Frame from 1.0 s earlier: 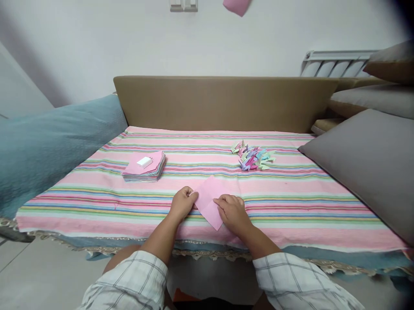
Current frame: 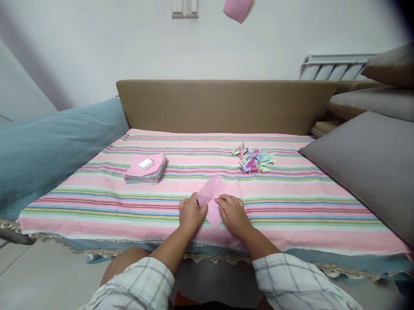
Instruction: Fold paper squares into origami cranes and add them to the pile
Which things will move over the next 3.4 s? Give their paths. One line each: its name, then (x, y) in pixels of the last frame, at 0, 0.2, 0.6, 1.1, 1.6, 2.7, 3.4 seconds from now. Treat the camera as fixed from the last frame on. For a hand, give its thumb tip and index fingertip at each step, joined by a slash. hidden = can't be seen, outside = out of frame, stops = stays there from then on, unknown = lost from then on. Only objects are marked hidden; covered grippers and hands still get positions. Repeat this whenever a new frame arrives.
pink paper square: (213, 199) (213, 200) (216, 206) (216, 208) (216, 208) (215, 207) (218, 198)
left hand: (204, 204)/(202, 200) (206, 207)/(205, 209) (207, 214)/(212, 206) (210, 225)/(213, 208) (202, 215)/(211, 209) (204, 213)/(203, 209) (204, 204)/(203, 205)

